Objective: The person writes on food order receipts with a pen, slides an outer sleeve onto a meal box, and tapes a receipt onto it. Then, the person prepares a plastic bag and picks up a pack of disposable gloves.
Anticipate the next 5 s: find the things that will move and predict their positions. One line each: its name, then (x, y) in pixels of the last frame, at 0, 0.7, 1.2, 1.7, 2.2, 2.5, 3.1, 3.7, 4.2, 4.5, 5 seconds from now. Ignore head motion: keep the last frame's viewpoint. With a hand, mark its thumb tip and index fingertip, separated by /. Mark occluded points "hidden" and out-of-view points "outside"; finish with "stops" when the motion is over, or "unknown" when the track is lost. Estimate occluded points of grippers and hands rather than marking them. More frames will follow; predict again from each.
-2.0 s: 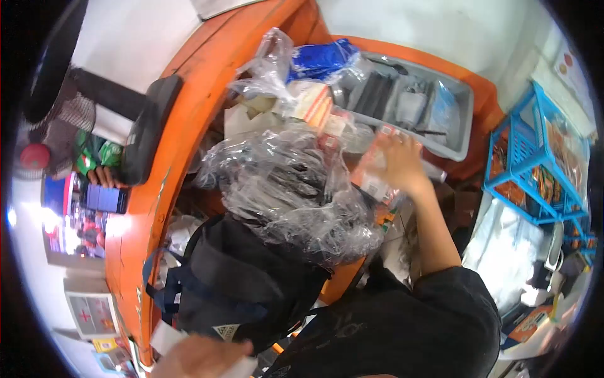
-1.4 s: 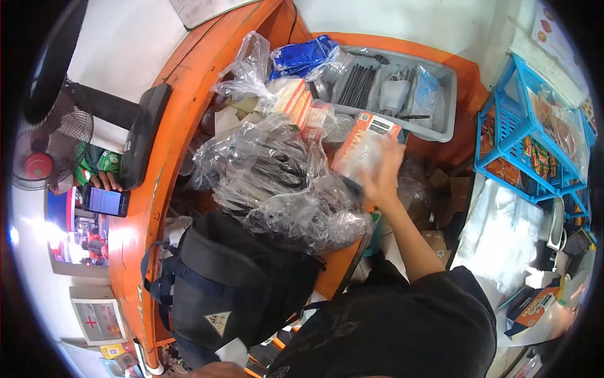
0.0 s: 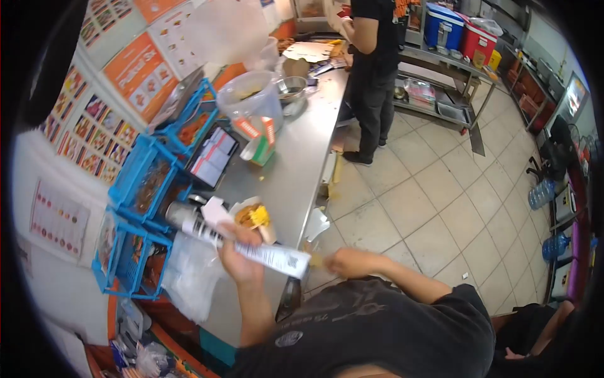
printed order receipt: (264, 253) (438, 91) (463, 63) (427, 22) (420, 2) outside outside stops
printed order receipt: (260, 251) (438, 89) (462, 62) (426, 21) (413, 0) outside outside stops
left hand: (236, 234)/(245, 229) (442, 91)/(443, 90) (463, 63)/(465, 68) (431, 21)/(431, 23) (422, 3)/(421, 4) outside outside stops
right hand: (328, 267)/(330, 268) (446, 84)/(447, 72) (481, 55)/(481, 55) (447, 28)/(446, 28) outside outside outside outside stops

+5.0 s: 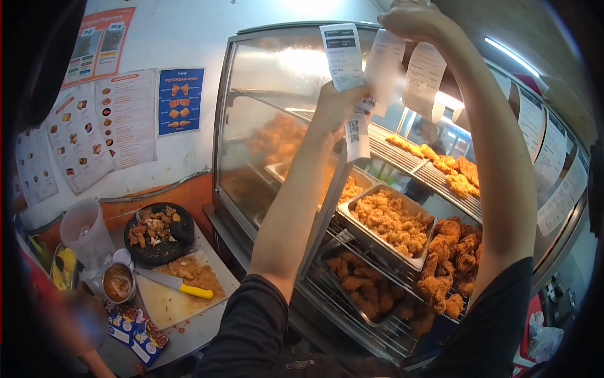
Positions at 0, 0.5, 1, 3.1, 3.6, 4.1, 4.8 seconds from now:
printed order receipt: (382, 70) (381, 58) (381, 58) hidden (342, 52) (342, 52) hidden
printed order receipt: (348, 81) (311, 41) (312, 52) hidden (311, 84) (317, 72) (344, 28)
left hand: (370, 87)/(369, 86) (326, 37)/(330, 45) (323, 46)/(333, 53) unknown
right hand: (387, 16)/(399, 22) (456, 48)/(434, 25) (466, 83)/(444, 51) unknown

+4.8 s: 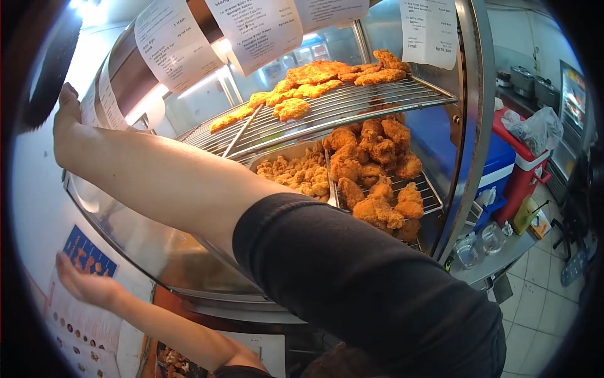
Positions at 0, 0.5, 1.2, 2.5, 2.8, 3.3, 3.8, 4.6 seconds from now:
left hand: (63, 257)/(64, 252) (237, 377)/outside outside unknown

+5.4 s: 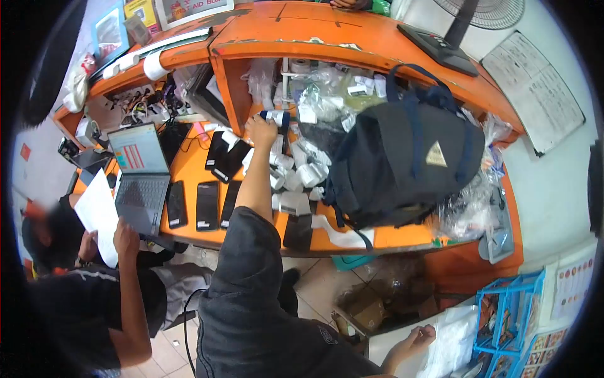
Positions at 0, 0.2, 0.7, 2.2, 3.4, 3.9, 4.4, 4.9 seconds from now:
printed order receipt: (275, 118) (273, 115) (279, 110) (427, 214) outside outside hidden hidden
left hand: (272, 120)/(258, 117) (273, 114)/(265, 110) (282, 118)/(273, 129) (425, 138)/(443, 162) outside outside outside outside
right hand: (418, 331)/(426, 328) (412, 303)/(419, 301) (404, 254)/(404, 252) (424, 271)/(425, 259) outside outside outside outside

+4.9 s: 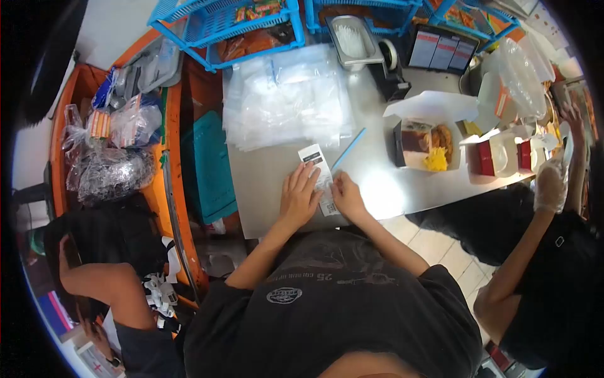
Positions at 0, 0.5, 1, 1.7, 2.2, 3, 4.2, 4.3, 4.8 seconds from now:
light blue pen: (347, 150) (395, 162) (388, 182) (382, 191) (389, 189) (410, 200) (385, 193) (383, 196) (381, 199)
printed order receipt: (320, 179) (344, 175) (360, 163) stops
left hand: (322, 192)/(317, 171) (343, 196)/(339, 165) (359, 185)/(359, 155) unknown
right hand: (334, 183)/(337, 182) (392, 161)/(394, 155) (379, 163)/(373, 171) (364, 175)/(368, 178) (371, 177)/(375, 178) (401, 181)/(420, 165) (367, 179)/(372, 183) (365, 181)/(369, 184) (363, 185)/(367, 187)

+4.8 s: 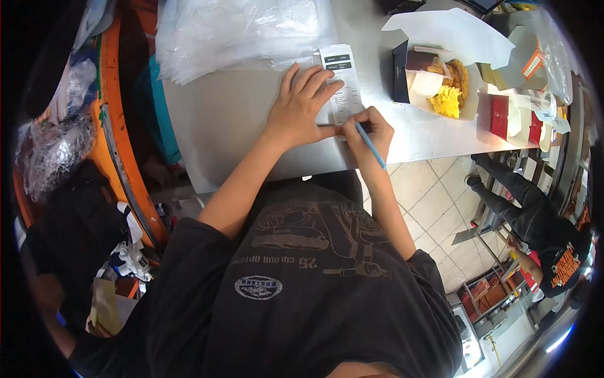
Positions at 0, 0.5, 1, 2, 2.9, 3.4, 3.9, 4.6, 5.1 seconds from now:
orange Mang Katsu meal box: (434, 83) (434, 83) (438, 88) (425, 85) (441, 95) (431, 91) (411, 89) (415, 98) (403, 86)
light blue pen: (369, 143) (370, 108) stops
printed order receipt: (343, 88) (351, 92) (358, 105) stops
left hand: (334, 125)/(341, 83) (364, 109)/(372, 62) (465, 24)/(471, 21) (473, 37)/(478, 36) (473, 60)/(473, 60) (469, 56)/(470, 57) (412, 80)/(389, 64) (397, 116)/(412, 95) (410, 122)/(420, 104)
right hand: (344, 122)/(350, 126) (480, 100)/(480, 93) (508, 71)/(508, 57) (481, 83)/(486, 82) (540, 122)/(543, 111) (501, 104)/(491, 93) (462, 111)/(463, 108) (455, 146)/(466, 125) (451, 124)/(455, 105)

